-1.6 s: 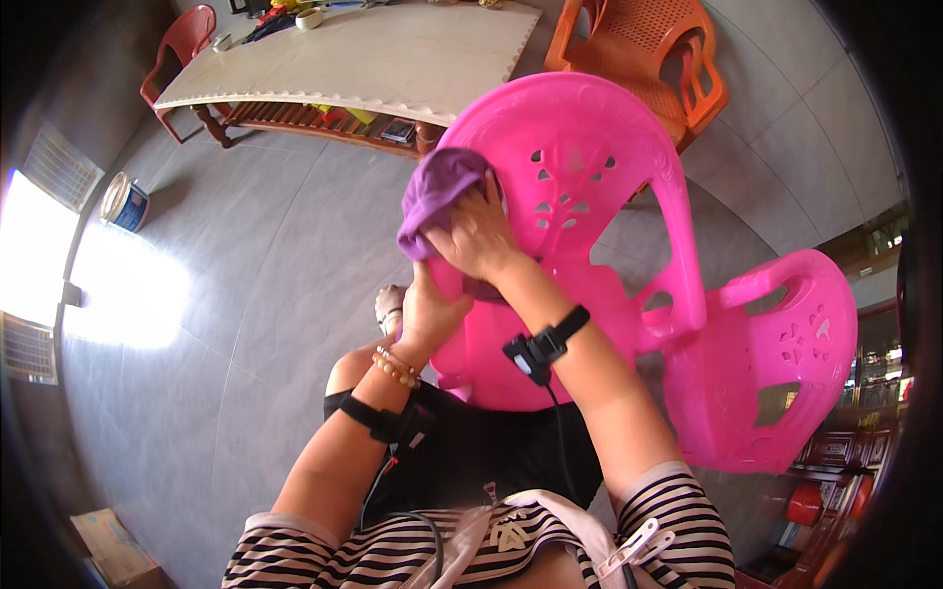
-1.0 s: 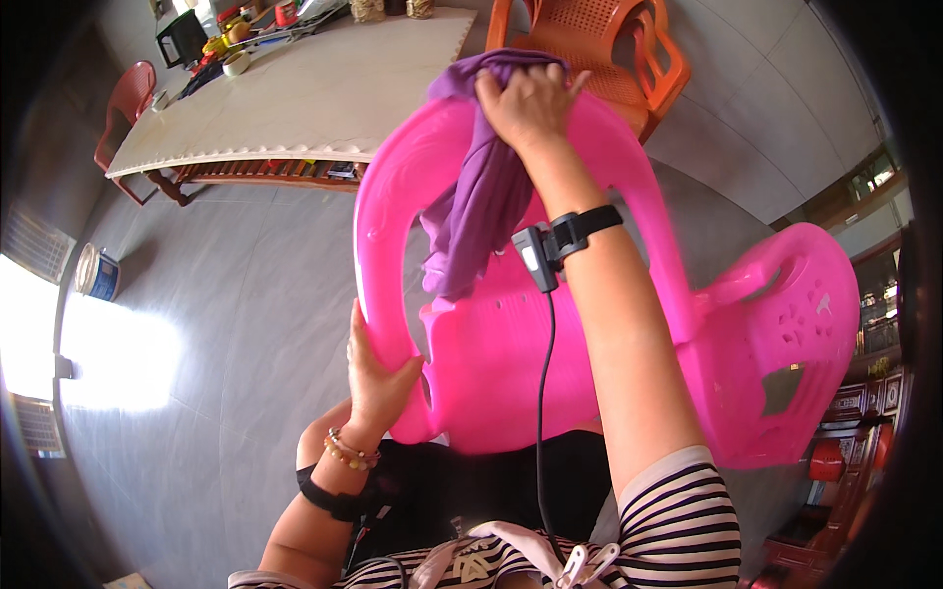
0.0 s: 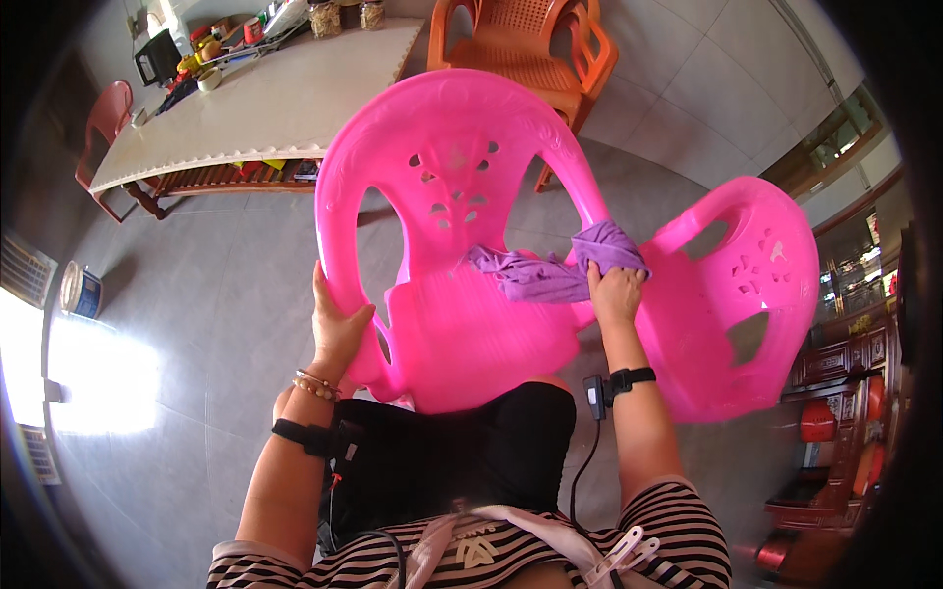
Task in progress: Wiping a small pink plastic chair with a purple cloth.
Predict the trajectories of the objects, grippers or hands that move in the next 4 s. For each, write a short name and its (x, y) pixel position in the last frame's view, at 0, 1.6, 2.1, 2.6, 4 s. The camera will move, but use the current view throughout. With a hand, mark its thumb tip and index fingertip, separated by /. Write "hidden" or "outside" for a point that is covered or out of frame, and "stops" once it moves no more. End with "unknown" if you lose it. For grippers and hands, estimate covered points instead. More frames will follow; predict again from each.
purple cloth: (572, 265) (502, 160) (495, 161) (471, 238) (467, 198)
right hand: (592, 265)/(613, 277) (477, 139)/(487, 136) (464, 134)/(477, 139) (432, 247)/(429, 225) (468, 158)/(480, 148)

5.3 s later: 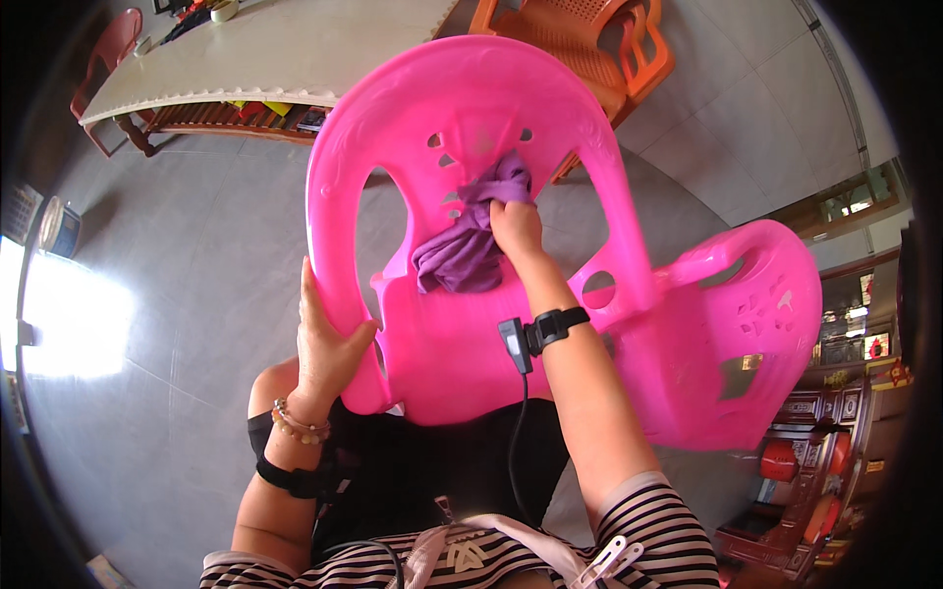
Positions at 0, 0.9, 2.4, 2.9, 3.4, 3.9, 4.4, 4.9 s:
small pink plastic chair: (471, 258) (444, 241) (444, 245) (445, 242) (443, 243) stops
purple cloth: (471, 231) (445, 216) (451, 225) (468, 224) (457, 238) (460, 243) (450, 239) (472, 238)
left hand: (372, 313)/(312, 252) (367, 223)/(332, 180) (364, 221)/(330, 179) (368, 221)/(336, 179) stops
right hand: (502, 193)/(505, 193) (454, 183)/(453, 177) (461, 168)/(449, 163) (489, 195)/(493, 190) (465, 208)/(465, 207) (470, 226)/(480, 226) (458, 205)/(446, 206) (493, 208)/(492, 203)

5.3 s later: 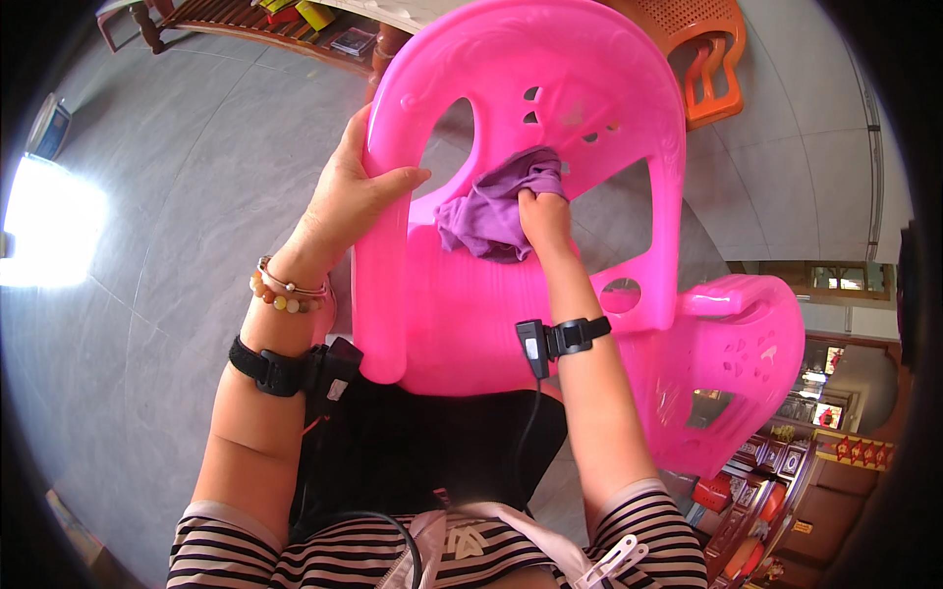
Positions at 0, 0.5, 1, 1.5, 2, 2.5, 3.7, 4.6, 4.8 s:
purple cloth: (497, 208) (506, 211) (517, 214) (509, 213) (511, 216) (500, 223) (500, 221) (482, 216) (488, 215)
right hand: (536, 184)/(537, 178) (537, 181)/(535, 171) (559, 198)/(551, 184) (559, 197)/(564, 205) (546, 200)/(553, 196) (524, 211)/(522, 225) (530, 214)/(538, 213) (497, 202)/(495, 207) (508, 206)/(509, 200)

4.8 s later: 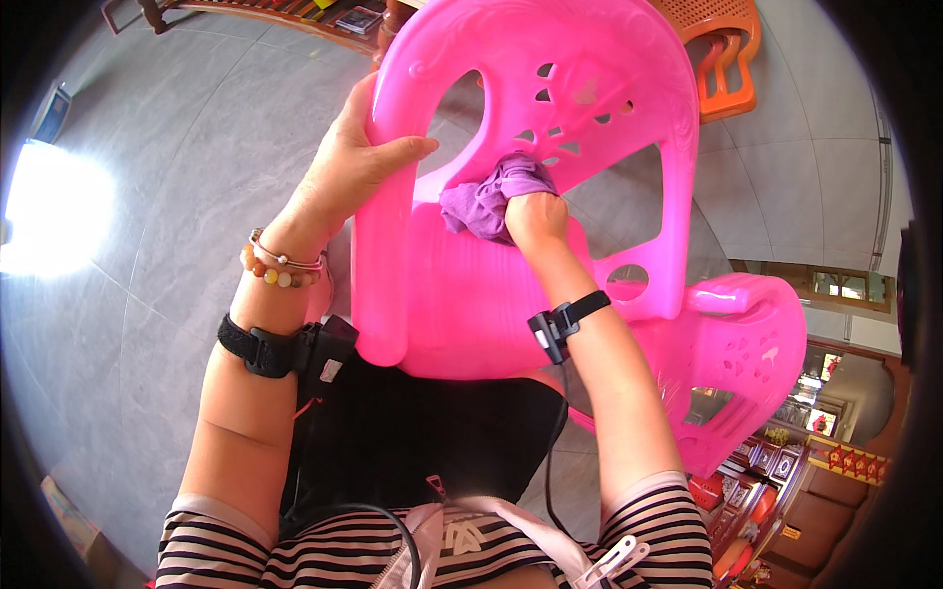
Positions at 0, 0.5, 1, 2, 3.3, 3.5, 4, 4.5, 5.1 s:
small pink plastic chair: (511, 191) (510, 193) (508, 192) (522, 203) (524, 206) (506, 206) (508, 211) (507, 204) (523, 209)
purple cloth: (494, 196) (491, 234) (512, 211) (528, 232) (473, 269) (524, 251) (483, 299) (548, 274) (464, 265)
right hand: (515, 187)/(516, 181) (497, 267)/(503, 250) (520, 172)/(526, 181) (471, 215)/(506, 215) (446, 259)/(458, 222) (525, 238)/(541, 222) (441, 316)/(429, 269) (537, 269)/(549, 249) (428, 255)/(426, 222)

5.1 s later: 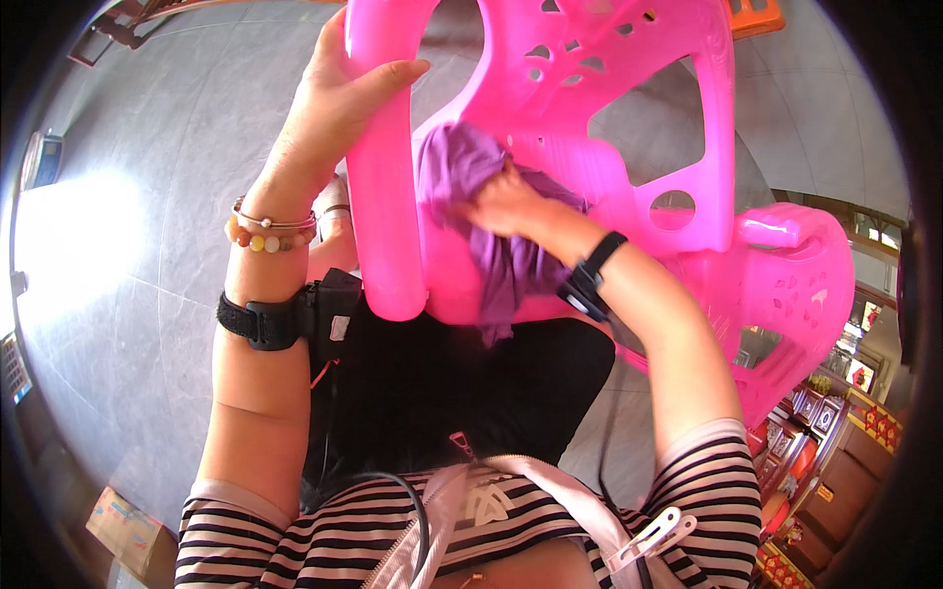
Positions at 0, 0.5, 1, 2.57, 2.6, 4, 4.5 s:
small pink plastic chair: (528, 130) (524, 153) (529, 136) (555, 124) (554, 123) (552, 133) (536, 126)
purple cloth: (483, 203) (512, 258) (531, 219) (684, 90) (681, 102) (600, 191) (717, 232)
left hand: (415, 64)/(381, 21) (407, 65)/(378, 10) (399, 67)/(365, 22) (403, 68)/(371, 21) (403, 67)/(372, 20) (403, 64)/(371, 18) (404, 48)/(370, 15)
right hand: (443, 198)/(436, 163) (511, 302)/(479, 268) (482, 316)/(444, 253) (689, 99)/(713, 98) (690, 116)/(713, 115) (606, 227)/(616, 211) (750, 240)/(772, 209)

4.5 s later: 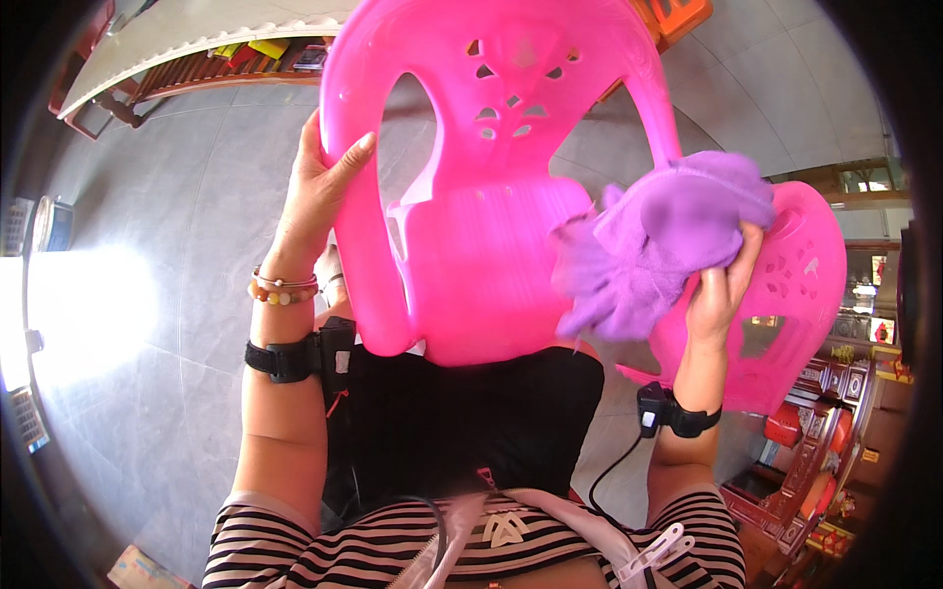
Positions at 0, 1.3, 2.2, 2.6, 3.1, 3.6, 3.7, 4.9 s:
small pink plastic chair: (491, 180) (502, 195) (476, 175) (476, 167) (481, 157) (491, 174) stops
purple cloth: (666, 236) (419, 242) (361, 233) (343, 139) (461, 61) (637, 173) (633, 187) (644, 206)
left hand: (375, 133)/(347, 104) (320, 120)/(330, 117) (270, 126)/(349, 103) (260, 136)/(361, 122) (360, 159)/(357, 109) (351, 153)/(344, 107) (353, 156)/(347, 110) (351, 144)/(349, 105)
right hand: (698, 234)/(714, 199) (403, 304)/(393, 296) (377, 347)/(355, 321) (336, 196)/(323, 168) outside (682, 130)/(692, 139) (683, 158)/(690, 169) (658, 173)/(685, 140)

